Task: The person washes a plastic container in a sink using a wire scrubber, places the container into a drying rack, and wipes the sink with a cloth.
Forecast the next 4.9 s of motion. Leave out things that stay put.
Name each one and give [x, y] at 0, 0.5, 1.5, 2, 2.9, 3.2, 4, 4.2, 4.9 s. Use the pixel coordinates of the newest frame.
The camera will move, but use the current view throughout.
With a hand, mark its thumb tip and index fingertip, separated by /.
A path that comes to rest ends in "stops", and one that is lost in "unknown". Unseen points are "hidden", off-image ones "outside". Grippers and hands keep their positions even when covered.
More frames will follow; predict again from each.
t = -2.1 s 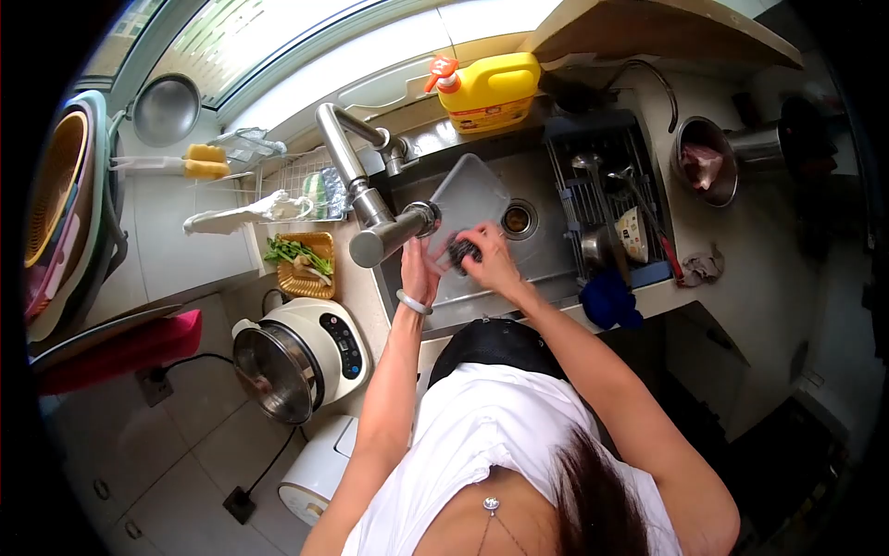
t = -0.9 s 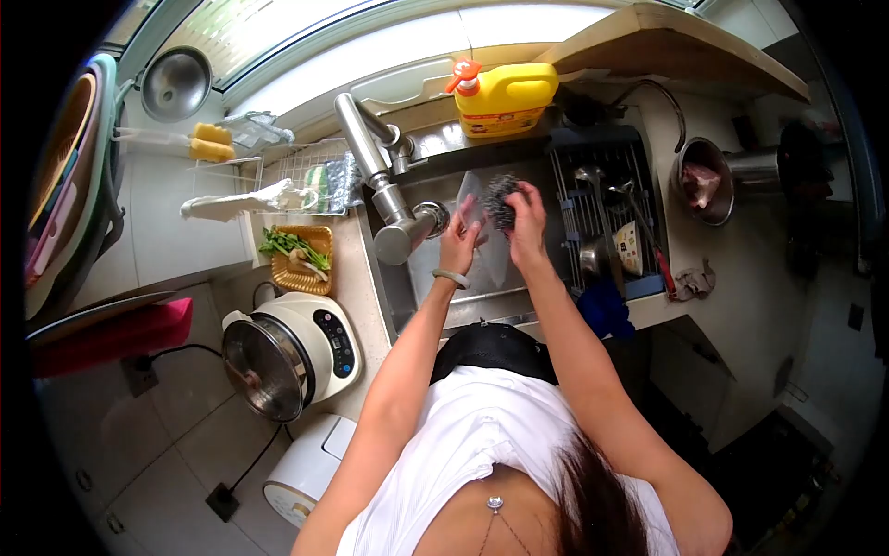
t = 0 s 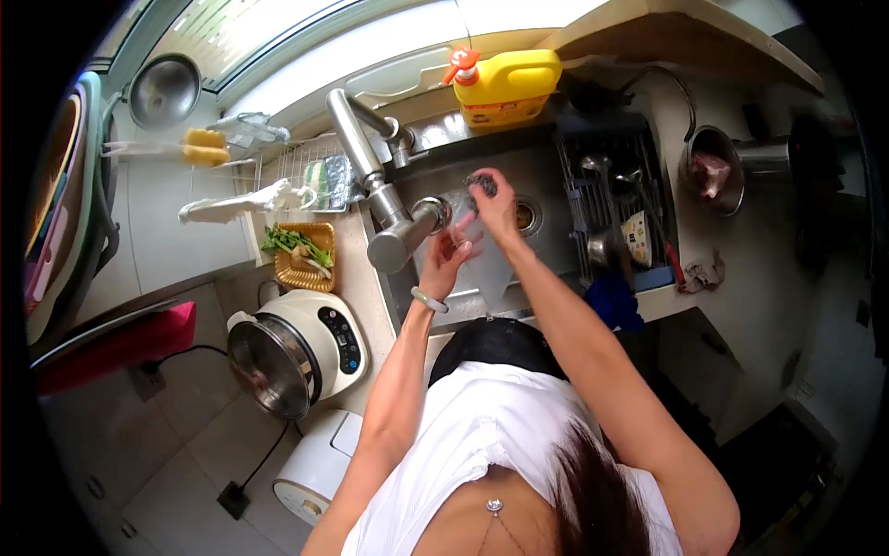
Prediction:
clear plastic container lid: [481, 250] [486, 244] [471, 235] [460, 232] [466, 223] [468, 234] [465, 217] [473, 242] [474, 232]
steel wire scrubber: [482, 188] [479, 191] [488, 200] [476, 206] [487, 201] [489, 206] [516, 211] [527, 198] [499, 197]
left hand: [468, 245]/[463, 224] [477, 245]/[464, 213] [465, 257]/[438, 213] [459, 262]/[450, 209] [464, 246]/[454, 209] [469, 262]/[459, 217] [456, 276]/[441, 227] [445, 251]/[444, 229] [475, 228]/[472, 198]
right hand: [474, 190]/[475, 177] [470, 189]/[475, 174] [477, 192]/[481, 183] [470, 198]/[474, 185] [477, 191]/[483, 180] [480, 194]/[489, 187] [518, 192]/[517, 190] [520, 185]/[525, 176] [485, 189]/[490, 178]

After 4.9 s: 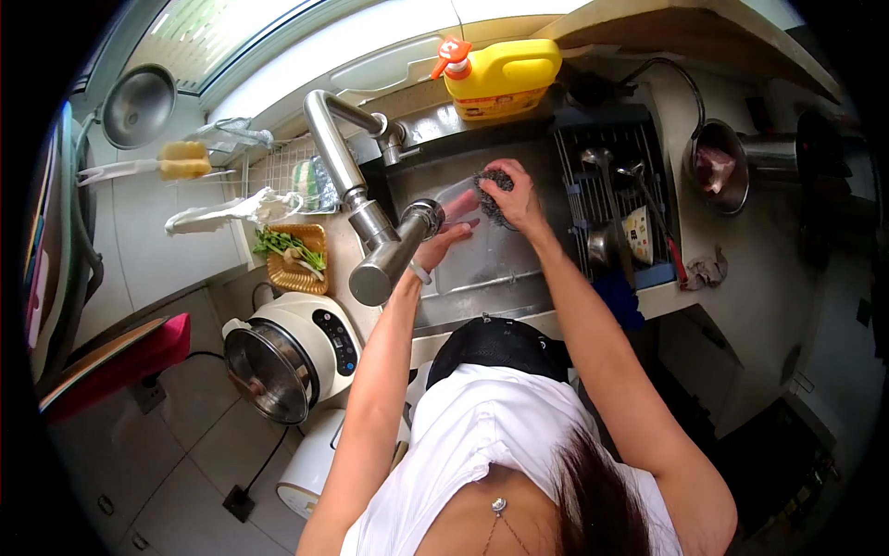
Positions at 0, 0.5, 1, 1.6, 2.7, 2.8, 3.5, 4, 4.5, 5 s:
clear plastic container lid: [469, 232] [465, 203] [467, 230] [463, 220] [426, 229] [431, 232] [460, 224] [482, 265] [480, 248] [475, 249]
steel wire scrubber: [495, 195] [457, 220] [490, 193] [519, 241] hidden hidden [462, 277] [469, 196] [453, 267] [482, 189]
left hand: [469, 228]/[467, 195] [462, 233]/[457, 209] [473, 239]/[470, 213] [449, 258]/[455, 231] [441, 253]/[446, 238] [441, 255]/[447, 240] [439, 249]/[469, 247] [467, 270]/[464, 254] [474, 279]/[453, 248] [472, 278]/[441, 243]
right hand: [480, 186]/[485, 174] [448, 214]/[455, 198] [480, 183]/[486, 176] [514, 227]/[521, 216] [478, 272]/[470, 261] [490, 264]/[481, 253] [460, 286]/[453, 270] [453, 219]/[455, 207] [439, 237]/[441, 227] [477, 184]/[487, 173]

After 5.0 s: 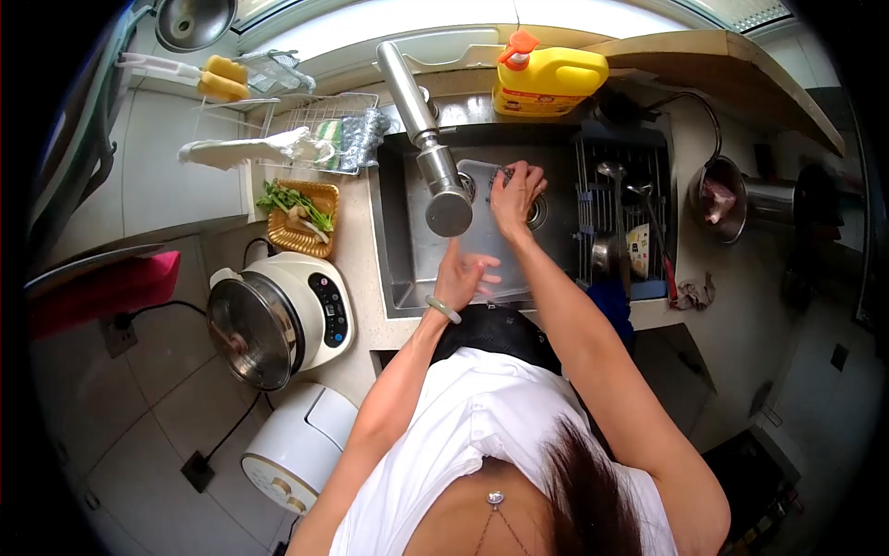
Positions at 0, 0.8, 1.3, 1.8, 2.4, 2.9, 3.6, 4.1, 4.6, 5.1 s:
clear plastic container lid: [492, 234] [509, 229] [480, 202] [491, 215] [485, 208] [496, 201] [479, 210] [500, 226] [478, 214] [514, 221]
steel wire scrubber: [506, 179] [475, 200] [508, 212] [494, 185] [512, 212] [558, 217] [520, 246] [487, 201] [518, 188] [552, 203]
left hand: [486, 261]/[458, 223] [462, 194]/[472, 178] [453, 186]/[443, 163] [452, 191]/[450, 172] [426, 191]/[441, 176] [439, 189]/[447, 182] [469, 189]/[472, 181] [473, 210]/[483, 202] [449, 202]/[460, 197] [472, 198]/[473, 182]
right hand: [502, 174]/[513, 165] [467, 204]/[472, 188] [503, 209]/[515, 201] [488, 184]/[499, 170] [507, 216]/[516, 198] [550, 217]/[561, 198] [509, 247]/[521, 228] [483, 201]/[489, 182] [512, 172]/[519, 170] [544, 199]/[548, 182]

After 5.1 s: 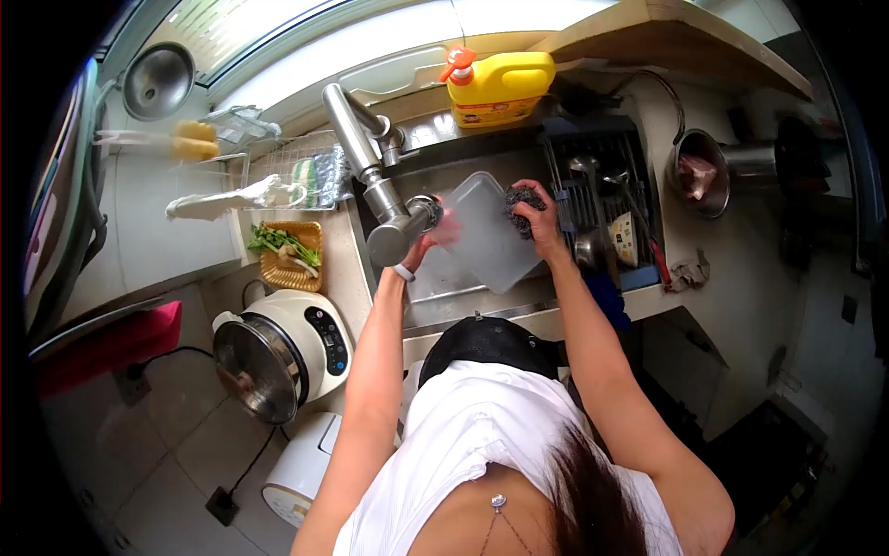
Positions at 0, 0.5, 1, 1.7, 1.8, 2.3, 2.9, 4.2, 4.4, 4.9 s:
clear plastic container lid: [488, 232] [478, 226] [469, 233] [464, 251] [470, 249] [459, 242] [481, 242] [461, 220] [449, 214] [452, 229]
steel wire scrubber: [524, 208] [457, 232] [469, 200] [467, 229] [449, 249] [476, 207] [524, 202] [508, 183] [502, 170] [476, 170]
left hand: [442, 216]/[443, 200] [460, 253]/[460, 211] [472, 274]/[462, 227] [459, 273]/[448, 225] [457, 271]/[445, 222] [466, 277]/[456, 226] [469, 277]/[465, 236] [424, 264]/[419, 230] [408, 237]/[411, 223] [460, 210]/[461, 189]
right hand: [515, 206]/[516, 188] [452, 237]/[449, 218] [460, 205]/[463, 190] [457, 235]/[455, 214] [447, 250]/[443, 233] [463, 208]/[467, 194] [517, 188]/[523, 181] [502, 173]/[506, 164] [490, 167]/[492, 156] [466, 176]/[464, 162]

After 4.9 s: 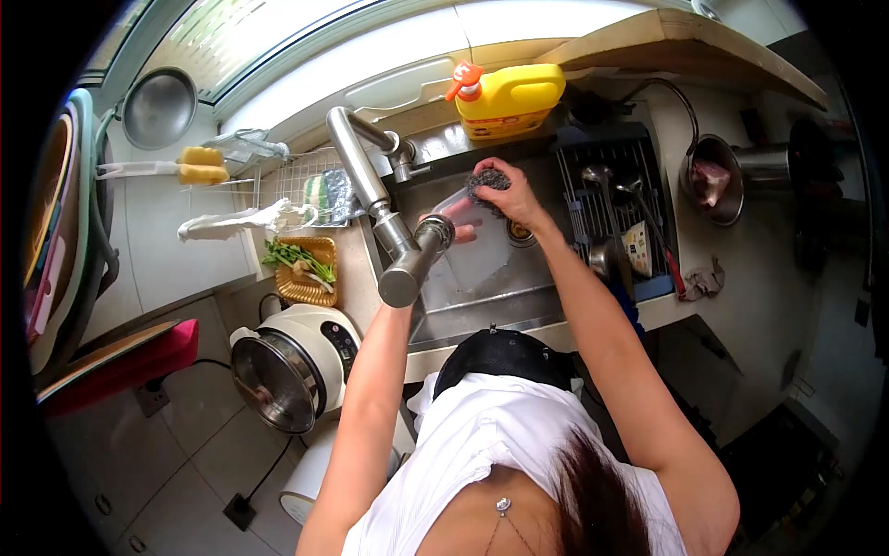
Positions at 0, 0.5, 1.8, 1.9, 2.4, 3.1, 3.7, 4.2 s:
clear plastic container lid: [465, 246] [459, 210] [484, 243] [494, 251] [495, 224] [478, 261] [481, 253] [485, 239]
steel wire scrubber: [488, 186] [462, 214] [543, 219] [544, 208] [468, 241] [490, 228] [513, 200] [529, 232]
left hand: [473, 227]/[473, 205] [463, 235]/[459, 214] [437, 266]/[437, 241] [447, 267]/[449, 244] [476, 256]/[473, 229] [477, 269]/[474, 240] [465, 284]/[461, 244] [454, 282]/[481, 260]
right hand: [477, 192]/[475, 178] [455, 215]/[458, 198] [534, 209]/[539, 199] [535, 200]/[538, 191] [457, 248]/[456, 232] [477, 236]/[474, 218] [498, 198]/[502, 187] [528, 210]/[532, 205]

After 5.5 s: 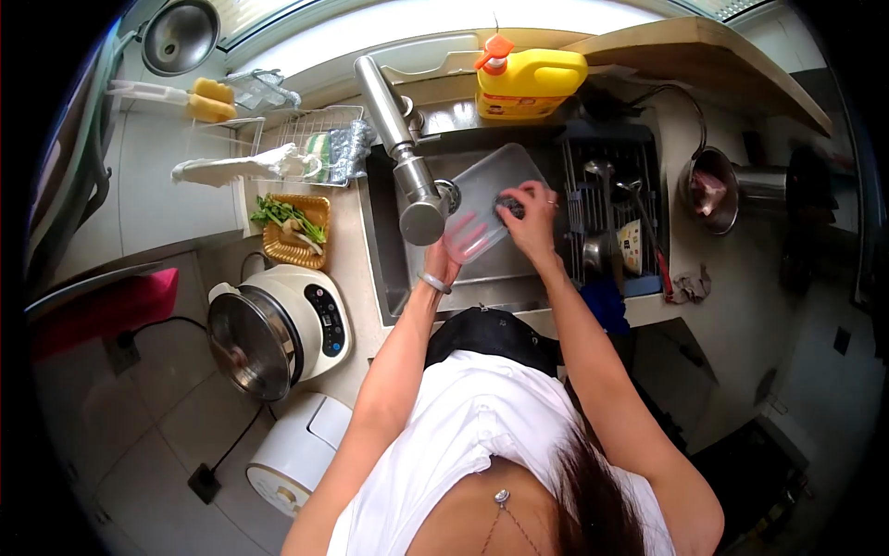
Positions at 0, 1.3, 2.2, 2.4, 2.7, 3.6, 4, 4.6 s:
clear plastic container lid: [492, 203] [484, 219] [488, 228] [480, 230] [504, 239] [475, 213] [481, 210] [486, 187]
steel wire scrubber: [510, 208] [473, 246] [463, 264] [478, 249] [461, 232] [473, 228] [528, 210] [504, 233]
left hand: [437, 216]/[454, 207] [426, 217]/[447, 210] [435, 226]/[452, 216] [432, 225]/[448, 218] [455, 228]/[458, 210] [445, 224]/[436, 211] [430, 219]/[435, 206] [473, 179]/[492, 176]
right hand: [505, 209]/[510, 197] [475, 255]/[464, 237] [466, 273]/[457, 260] [477, 262]/[467, 247] [462, 234]/[458, 219] [474, 231]/[479, 215] [523, 201]/[535, 186] [501, 237]/[508, 219]

